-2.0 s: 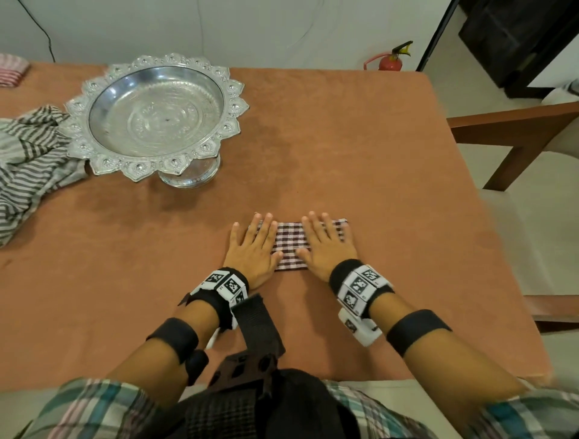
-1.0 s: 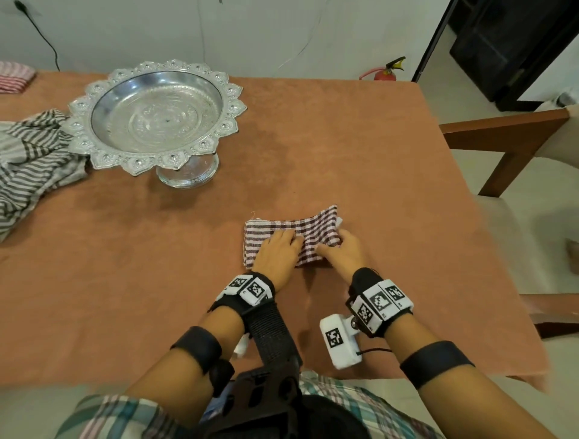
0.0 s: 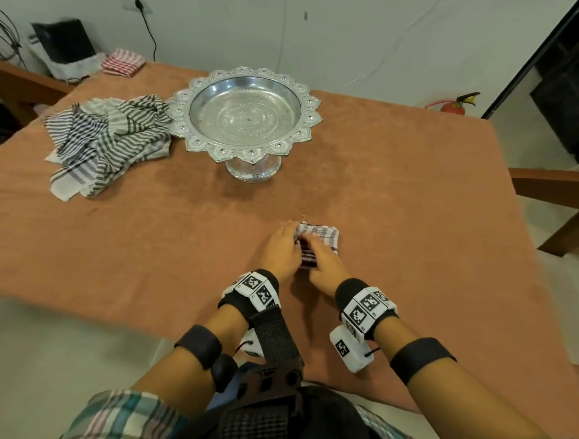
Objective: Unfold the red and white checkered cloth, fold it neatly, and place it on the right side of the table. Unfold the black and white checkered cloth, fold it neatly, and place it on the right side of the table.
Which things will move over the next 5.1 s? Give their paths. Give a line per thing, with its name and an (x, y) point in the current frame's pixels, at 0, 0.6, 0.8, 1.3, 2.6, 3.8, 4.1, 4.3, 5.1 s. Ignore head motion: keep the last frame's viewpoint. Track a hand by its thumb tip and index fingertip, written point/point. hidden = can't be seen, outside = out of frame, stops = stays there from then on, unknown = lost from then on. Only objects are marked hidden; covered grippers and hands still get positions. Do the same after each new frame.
dark red and white checkered cloth: (317, 243) (315, 245) (313, 246) (326, 232) (464, 124) stops
black and white checkered cloth: (122, 149) (122, 149) (122, 149) (122, 149) (122, 149) (122, 149) (122, 149) (122, 149) (111, 138)
left hand: (294, 243)/(297, 221) (302, 244)/(303, 214) (300, 242)/(290, 218) (314, 224)/(309, 222) (454, 126)/(457, 113) (375, 191)/(370, 184) (274, 237)/(276, 229) (173, 266)/(178, 257) (27, 175)/(43, 172)
right hand: (313, 272)/(300, 234) (321, 255)/(325, 219) (326, 245)/(342, 214) (333, 230)/(330, 214) (473, 128)/(470, 117) (410, 172)/(400, 175) (307, 209)/(301, 212) (210, 246)/(219, 257) (99, 147)/(116, 140)

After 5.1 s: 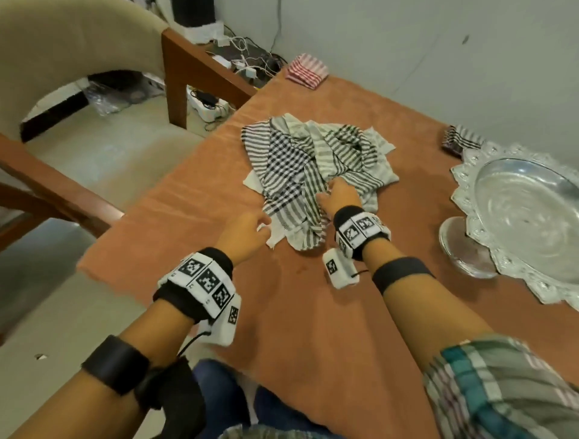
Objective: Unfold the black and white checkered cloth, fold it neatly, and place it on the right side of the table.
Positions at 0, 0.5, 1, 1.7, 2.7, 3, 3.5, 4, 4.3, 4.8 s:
black and white checkered cloth: (326, 181) (320, 161) (344, 180) (569, 432) outside outside outside outside outside outside
left hand: (267, 226)/(271, 219) (324, 229)/(317, 192) (343, 170)/(361, 170) outside outside outside outside outside outside outside
right hand: (319, 194)/(330, 184) (343, 197)/(328, 175) (383, 235)/(381, 238) outside unknown

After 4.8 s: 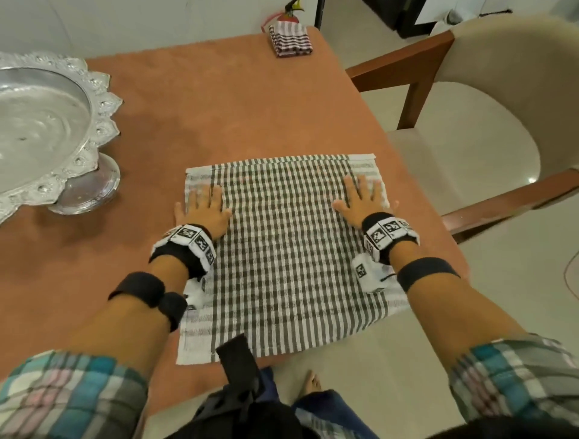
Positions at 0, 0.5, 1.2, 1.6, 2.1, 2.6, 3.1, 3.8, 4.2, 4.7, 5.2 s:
black and white checkered cloth: (285, 253) (290, 251) (298, 261) (298, 262) (299, 260) (301, 259) (291, 222) (285, 199) stops
left hand: (229, 208)/(218, 185) (240, 263)/(224, 236) (281, 343)/(271, 303) (274, 357)/(253, 304) (291, 341)/(281, 312) (224, 327)/(226, 323) (184, 219)/(188, 218) (187, 176)/(191, 175) (187, 171)/(191, 170) (189, 174)/(181, 161) (256, 226)/(249, 195)
right hand: (334, 202)/(347, 179) (340, 254)/(344, 227) (325, 339)/(323, 294) (337, 338)/(340, 291) (322, 334)/(312, 314) (406, 300)/(397, 293) (404, 196)/(398, 199) (376, 153)/(372, 158) (376, 149)/(370, 155) (368, 154)/(369, 155) (289, 222)/(294, 193)

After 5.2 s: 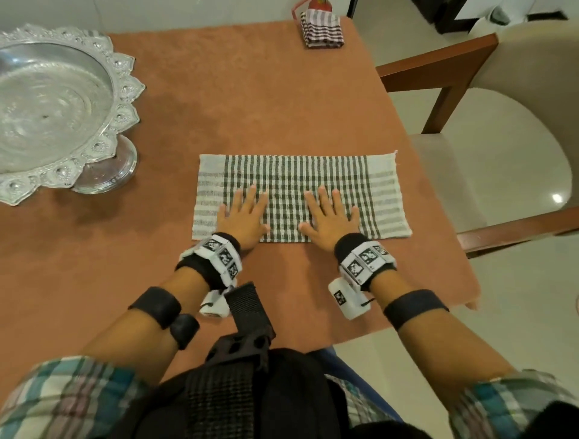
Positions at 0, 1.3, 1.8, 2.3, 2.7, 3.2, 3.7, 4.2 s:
black and white checkered cloth: (299, 197) (289, 196) (296, 189) (283, 192) (270, 190) (245, 196) (241, 195) (252, 199)
left hand: (266, 224)/(263, 192) (374, 202)/(391, 188) (389, 200)/(409, 204) (341, 171)/(351, 170) (234, 177)/(247, 162) (207, 183)/(216, 154) (198, 185)/(213, 151) (232, 197)/(235, 169)
right hand: (301, 224)/(309, 194) (389, 230)/(394, 237) (389, 225)/(392, 225) (356, 217)/(354, 214) (253, 220)/(248, 217) (214, 234)/(208, 230) (222, 211)/(220, 210) (268, 188)/(279, 161)

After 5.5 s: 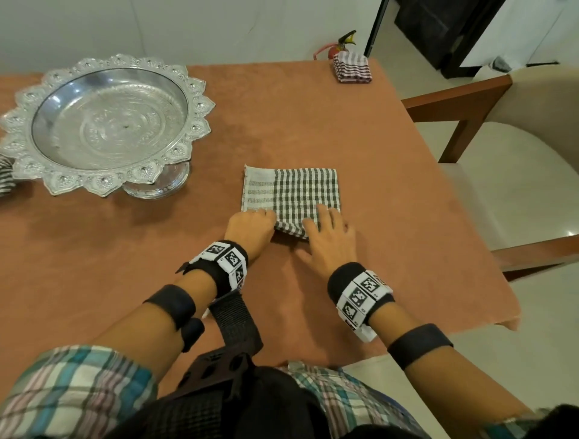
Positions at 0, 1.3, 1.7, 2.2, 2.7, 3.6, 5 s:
black and white checkered cloth: (291, 201) (295, 222) (290, 221) (294, 221) (292, 222) (252, 213) (265, 212)
left hand: (265, 228)/(262, 227) (256, 208)/(249, 180) (276, 232)/(273, 204) (291, 243)/(295, 215) (287, 233)/(293, 212) (234, 199)/(243, 191) (265, 218)/(249, 193)
right hand: (300, 251)/(309, 222) (332, 199)/(338, 200) (296, 227)/(303, 201) (311, 228)/(323, 201) (311, 231)/(325, 237) (258, 235)/(255, 227) (276, 226)/(270, 211)

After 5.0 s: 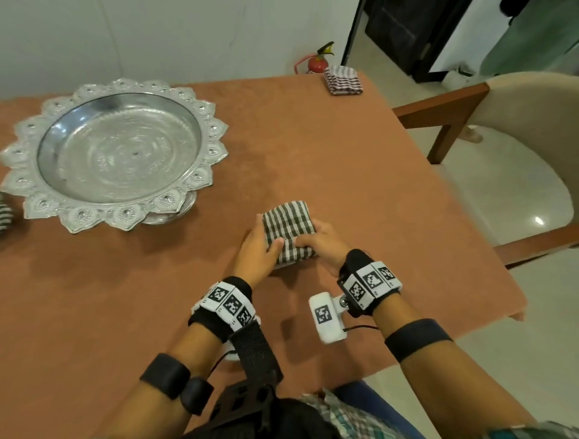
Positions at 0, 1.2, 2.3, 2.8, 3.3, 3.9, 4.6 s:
black and white checkered cloth: (289, 232) (482, 278) (480, 273) stops
black and white checkered cloth: (5, 215) (5, 215) (5, 215) (5, 215) (5, 215) outside (19, 239)
left hand: (284, 236)/(264, 212) (469, 275)/(476, 245) (416, 289)/(407, 253) outside/(40, 412) outside outside outside
right hand: (297, 244)/(289, 229) (495, 283)/(487, 249) (459, 293)/(427, 257) (122, 406)/(137, 397) outside outside outside

